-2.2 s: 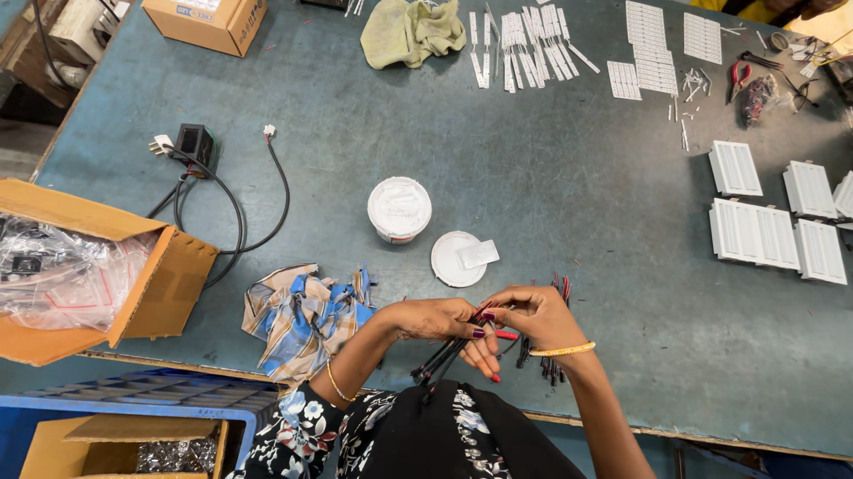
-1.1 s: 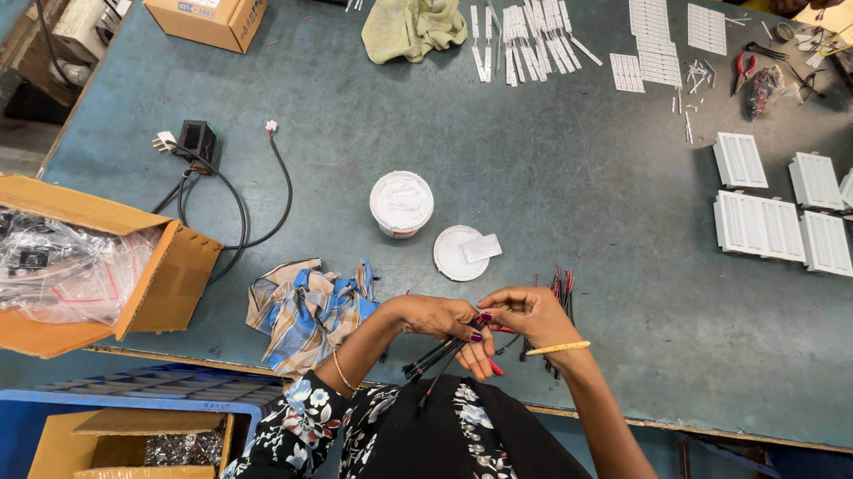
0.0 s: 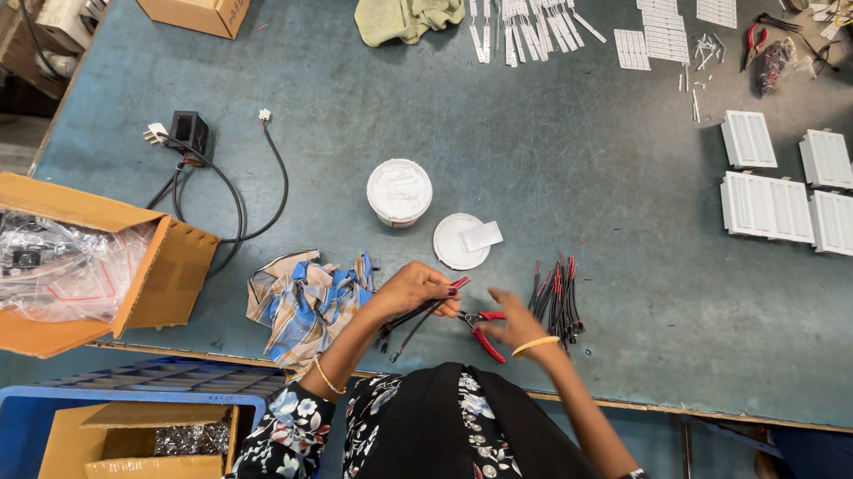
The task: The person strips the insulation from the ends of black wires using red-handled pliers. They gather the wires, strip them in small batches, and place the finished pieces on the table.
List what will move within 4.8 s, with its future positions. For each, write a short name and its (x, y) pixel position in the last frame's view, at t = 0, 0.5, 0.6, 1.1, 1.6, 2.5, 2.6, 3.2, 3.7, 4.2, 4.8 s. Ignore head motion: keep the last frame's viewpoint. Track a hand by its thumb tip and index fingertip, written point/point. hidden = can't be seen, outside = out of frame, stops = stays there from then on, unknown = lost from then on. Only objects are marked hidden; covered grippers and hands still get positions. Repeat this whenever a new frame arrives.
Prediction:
red-handled pliers: (485, 329) (480, 326) (478, 324) (474, 319) (462, 328) (464, 336) (464, 336) (447, 337) (450, 338) (458, 337) (473, 325)
small bunch of black wires: (418, 310) (406, 316) (406, 317) (405, 322) (405, 325) (405, 330) (405, 330) (400, 334) (399, 333) (399, 334) (392, 311)
left hand: (452, 290)/(457, 297) (434, 297)/(440, 304) (435, 298)/(441, 305) (435, 305)/(440, 313) (433, 310)/(439, 318) (436, 317)/(441, 324) (436, 319)/(441, 325) (436, 323)/(440, 328) (435, 323)/(440, 330) (434, 316)/(439, 322) (407, 272)/(411, 277)
right hand: (476, 327)/(491, 285) (481, 345)/(489, 306) (482, 341)/(489, 306) (472, 341)/(466, 335) (464, 352)/(454, 345) (455, 342)/(460, 357) (454, 343)/(461, 358) (432, 341)/(449, 356) (433, 343)/(449, 356) (445, 340)/(450, 351) (459, 326)/(458, 328)

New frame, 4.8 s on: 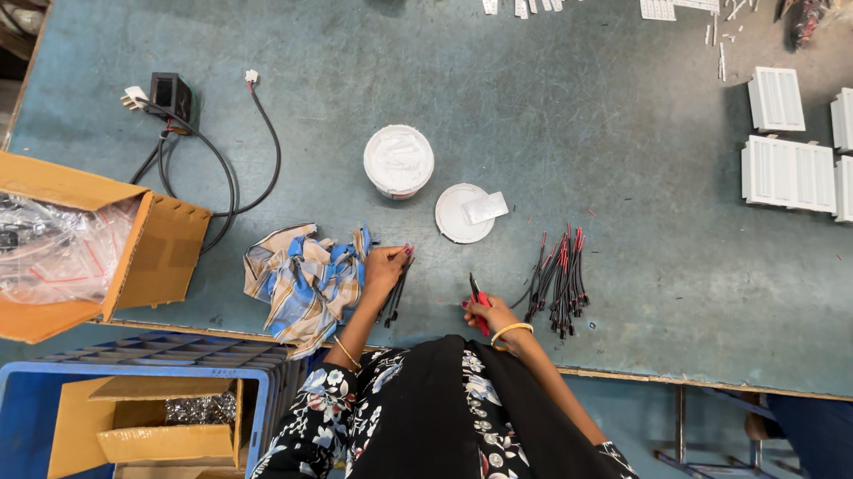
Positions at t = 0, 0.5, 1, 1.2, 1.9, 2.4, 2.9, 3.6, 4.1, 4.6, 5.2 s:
red-handled pliers: (478, 301) (456, 286) (474, 295) stops
small bunch of black wires: hidden hidden hidden hidden hidden (583, 274) (590, 278) (573, 293) (509, 323) (498, 305) (506, 300)
left hand: (411, 246)/(415, 251) (392, 237)/(393, 235) (400, 274)/(385, 264) (402, 253)/(398, 251) (432, 249)/(435, 247) (451, 249)/(453, 250) (472, 251)/(475, 252) (468, 257)/(480, 261) (496, 307)/(511, 312) (498, 289)/(513, 286) (517, 309)/(523, 301)
right hand: (464, 301)/(463, 303) (450, 291)/(462, 269) (517, 283)/(533, 281) (533, 286)/(549, 283) (541, 286)/(552, 289) (570, 285)/(571, 284) (581, 285)/(575, 285) (572, 280)/(566, 286) (512, 347)/(502, 349) (498, 327)/(486, 334) (510, 334)/(497, 346)

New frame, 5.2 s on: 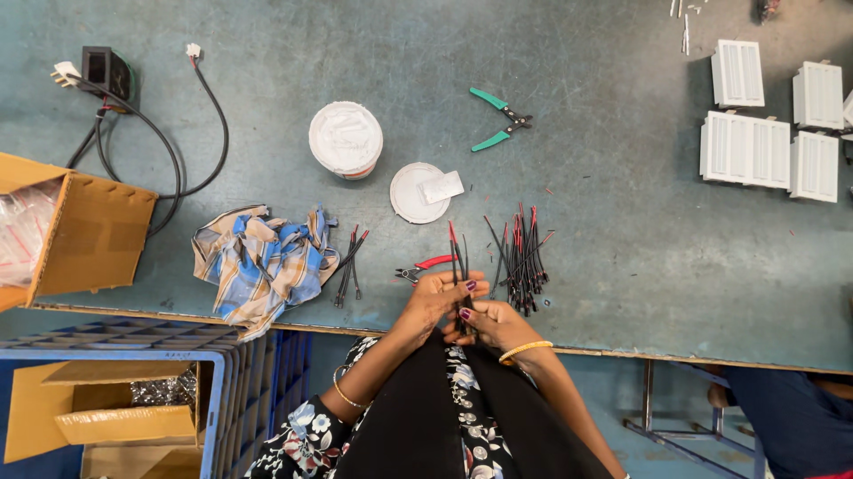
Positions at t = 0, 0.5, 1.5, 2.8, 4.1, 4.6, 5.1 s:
small bunch of black wires: (461, 275) (467, 264) (455, 258) (460, 252) hidden hidden hidden
green-handled wire stripper: (503, 120) (503, 120) (503, 120) (503, 120) (611, 129) (846, 45) (822, 22)
left hand: (470, 284)/(479, 277) (473, 276)/(481, 262) (465, 272)/(474, 265) (467, 275)/(474, 268) (520, 257)/(517, 255) unknown
right hand: (464, 309)/(452, 321) (472, 313)/(458, 310) (477, 308)/(466, 308) (464, 303)/(456, 302) (619, 146)/(611, 148) (852, 29)/(852, 30) (807, 73)/(794, 75)

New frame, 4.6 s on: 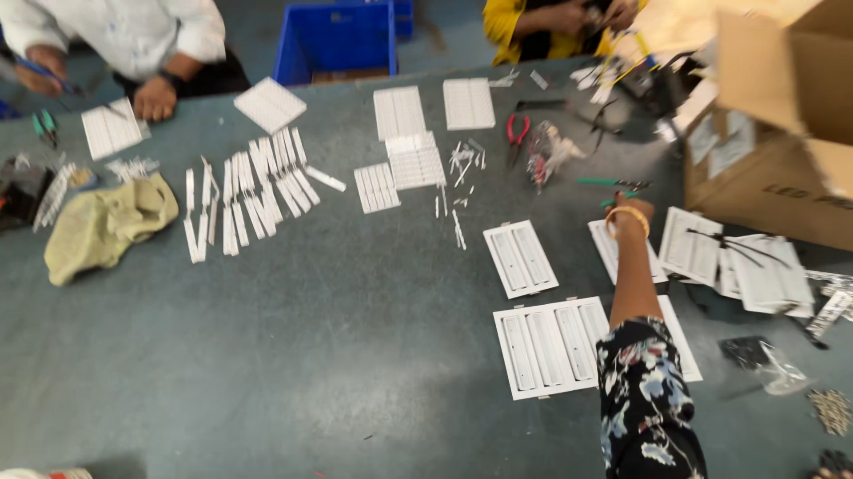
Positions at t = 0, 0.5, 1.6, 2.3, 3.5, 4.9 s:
green-handled wire stripper: (618, 192) (592, 177) stops
right hand: (615, 176)/(617, 176) (594, 227)/(585, 230) outside outside outside outside

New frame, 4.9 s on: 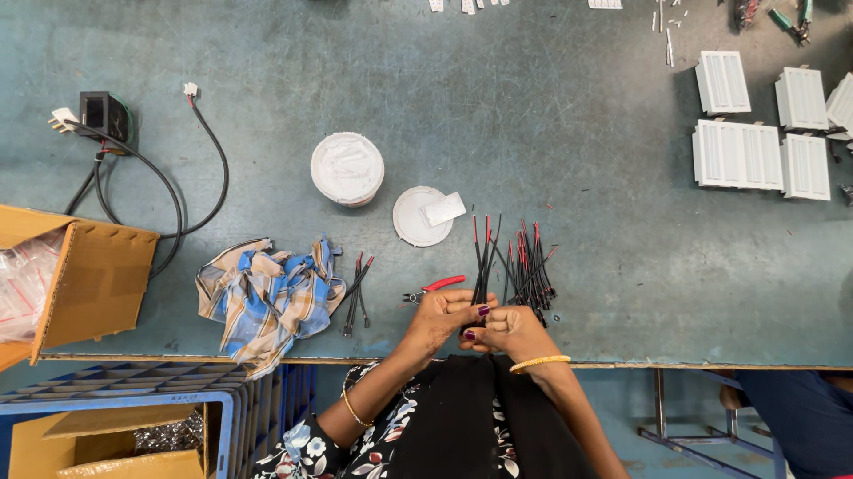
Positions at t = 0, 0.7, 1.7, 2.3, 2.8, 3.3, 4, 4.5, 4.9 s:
small bunch of black wires: (482, 274) (466, 269) (467, 266) (467, 264) (466, 265) (473, 332) (452, 313) (437, 287) (437, 285)
left hand: (481, 307)/(489, 299) (471, 295)/(480, 283) (470, 291)/(481, 281) (471, 289)/(482, 283) (469, 291)/(480, 285) (468, 358)/(479, 353) (458, 348)/(468, 340) (446, 315)/(454, 303) (445, 311)/(455, 299)
right hand: (474, 331)/(467, 328) (482, 320)/(476, 318) (477, 317)/(466, 320) (475, 317)/(464, 319) (475, 312)/(463, 324) (513, 323)/(494, 329) (481, 340)/(472, 338) (462, 339)/(449, 338) (461, 338)/(450, 340)

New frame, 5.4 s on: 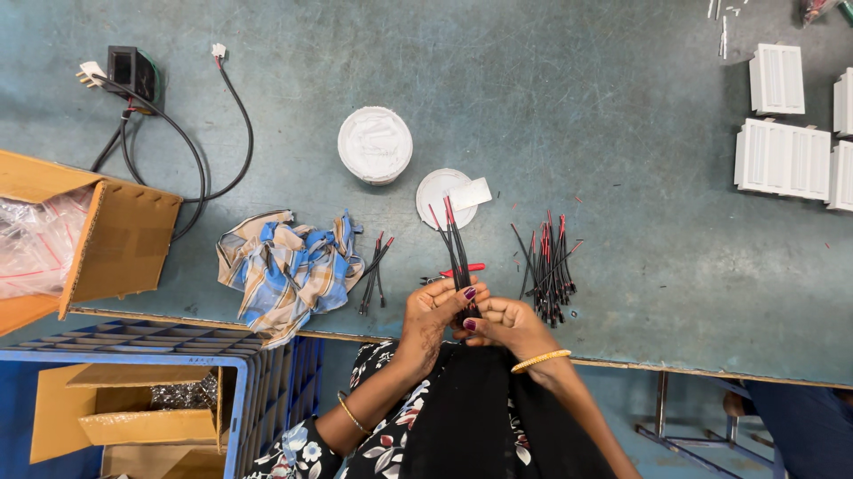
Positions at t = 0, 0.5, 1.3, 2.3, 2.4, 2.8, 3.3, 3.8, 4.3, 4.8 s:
small bunch of black wires: (458, 263) (458, 264) (462, 262) (495, 284) (497, 287) (491, 301) (488, 303) (469, 307) (440, 305) (402, 300)
left hand: (465, 291)/(474, 280) (467, 289)/(476, 278) (470, 290)/(478, 280) (484, 319)/(495, 312) (482, 322)/(492, 315) (473, 331)/(485, 324) (465, 330)/(475, 324) (465, 313)/(477, 306) (467, 279)/(472, 277) (424, 275)/(430, 277)
right hand: (472, 320)/(461, 317) (471, 320)/(460, 320) (485, 318)/(480, 318) (493, 303)/(481, 294) (492, 299)/(482, 292) (510, 282)/(506, 276) (528, 272)/(520, 267) (514, 276)/(505, 269) (490, 275)/(485, 259) (455, 307)/(462, 261)

